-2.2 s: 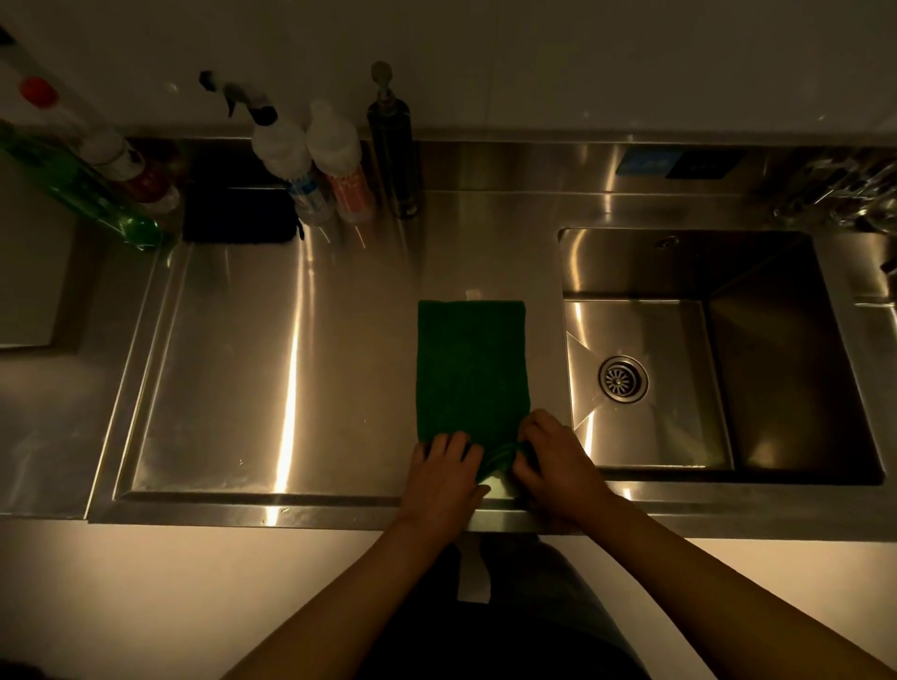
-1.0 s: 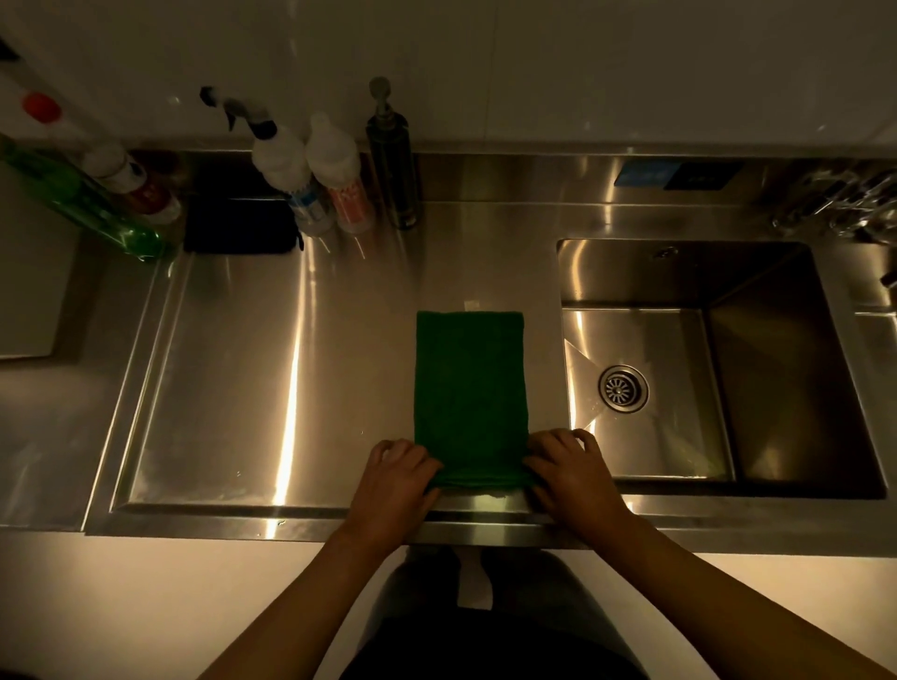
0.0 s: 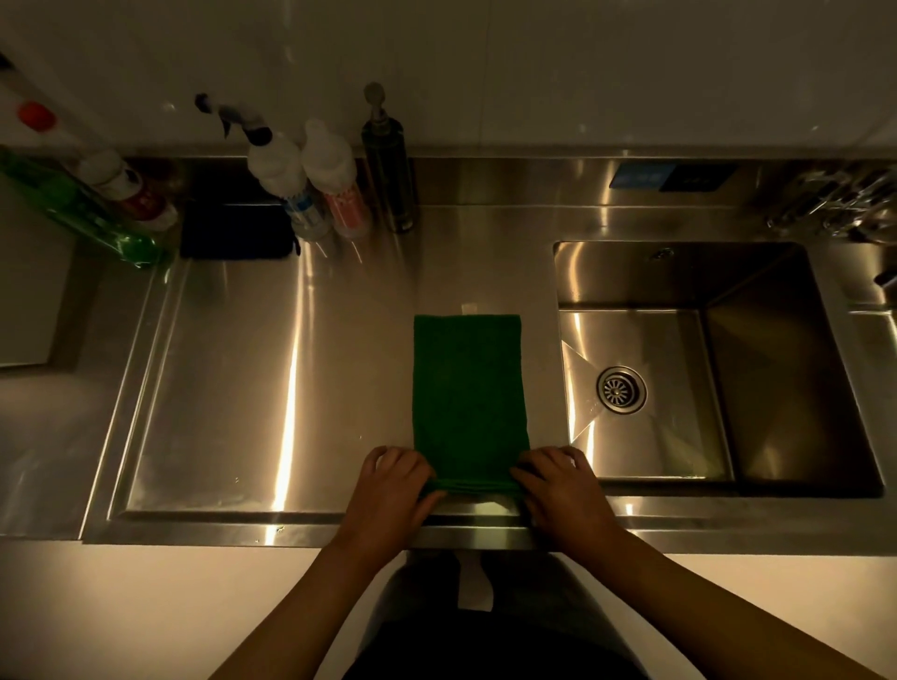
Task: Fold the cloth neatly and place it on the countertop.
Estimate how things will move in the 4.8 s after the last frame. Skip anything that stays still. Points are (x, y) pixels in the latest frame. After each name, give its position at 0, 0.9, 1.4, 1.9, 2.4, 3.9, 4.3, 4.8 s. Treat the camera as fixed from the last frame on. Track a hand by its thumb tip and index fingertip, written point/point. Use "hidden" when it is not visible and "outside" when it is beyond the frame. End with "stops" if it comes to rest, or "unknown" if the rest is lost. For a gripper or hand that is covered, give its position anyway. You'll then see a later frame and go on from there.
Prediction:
green cloth: (469, 402) (470, 365) (468, 355) (461, 368) (362, 348) (225, 218) (227, 223) (229, 227)
left hand: (440, 490)/(430, 481) (424, 360)/(422, 349) (423, 325)/(419, 302) (420, 353)/(418, 340) (317, 336)/(320, 321) (220, 255)/(220, 223) (216, 245)/(207, 214) (229, 295)/(236, 268)
right hand: (528, 505)/(517, 474) (526, 361)/(521, 356) (505, 325)/(508, 299) (489, 347)/(489, 330) (405, 331)/(393, 321) (232, 251)/(228, 215) (249, 247)/(250, 207) (296, 302)/(305, 264)

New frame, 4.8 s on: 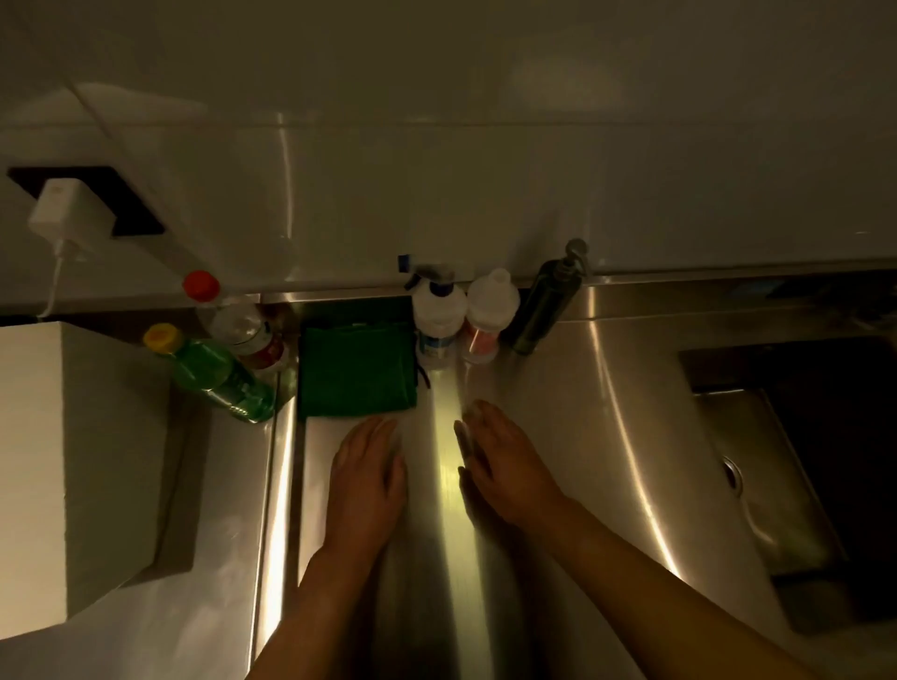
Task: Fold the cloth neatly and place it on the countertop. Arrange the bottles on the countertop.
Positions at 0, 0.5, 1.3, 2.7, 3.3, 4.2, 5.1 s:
left hand: (398, 456)/(393, 420) (601, 499)/(591, 446) outside unknown
right hand: (469, 454)/(469, 408) (716, 512)/(714, 456) outside unknown

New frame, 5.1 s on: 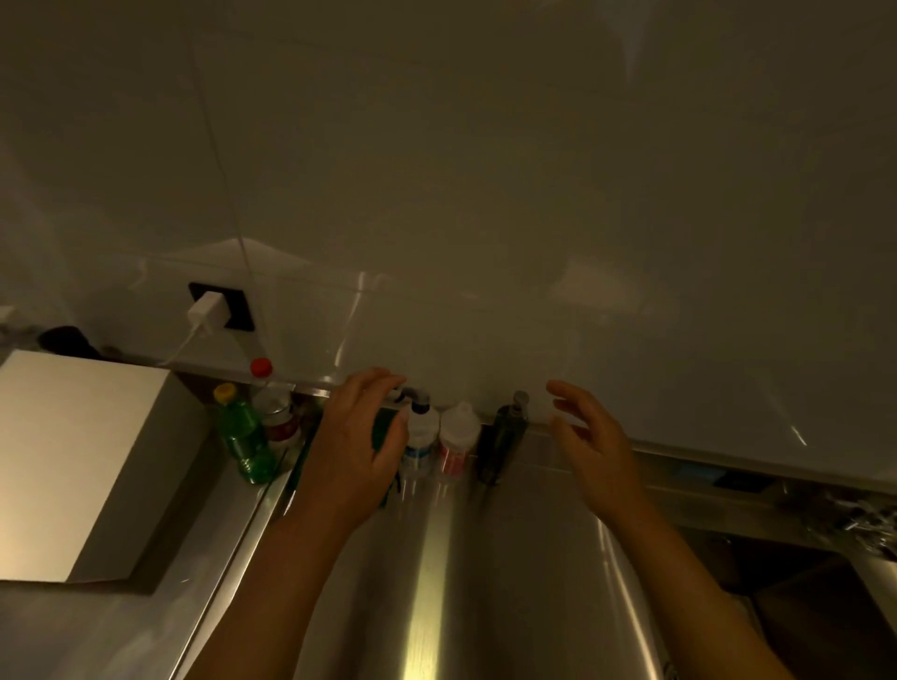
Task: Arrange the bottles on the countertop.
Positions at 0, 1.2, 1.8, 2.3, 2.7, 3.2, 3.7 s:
dark pump bottle: (502, 440) (503, 432) (466, 467) (433, 469) (404, 465) (396, 457) (406, 452)
left hand: (403, 414)/(403, 377) (399, 448)/(399, 426) (428, 496)/(418, 448) (437, 500)/(421, 456) (414, 488)/(391, 449) (407, 472)/(381, 439) (420, 475)/(396, 440)
right hand: (551, 415)/(548, 382) (504, 443)/(517, 419) (457, 478)/(472, 444) (425, 484)/(440, 446) (447, 481)/(458, 441) (450, 442)/(469, 412) (453, 448)/(468, 417)

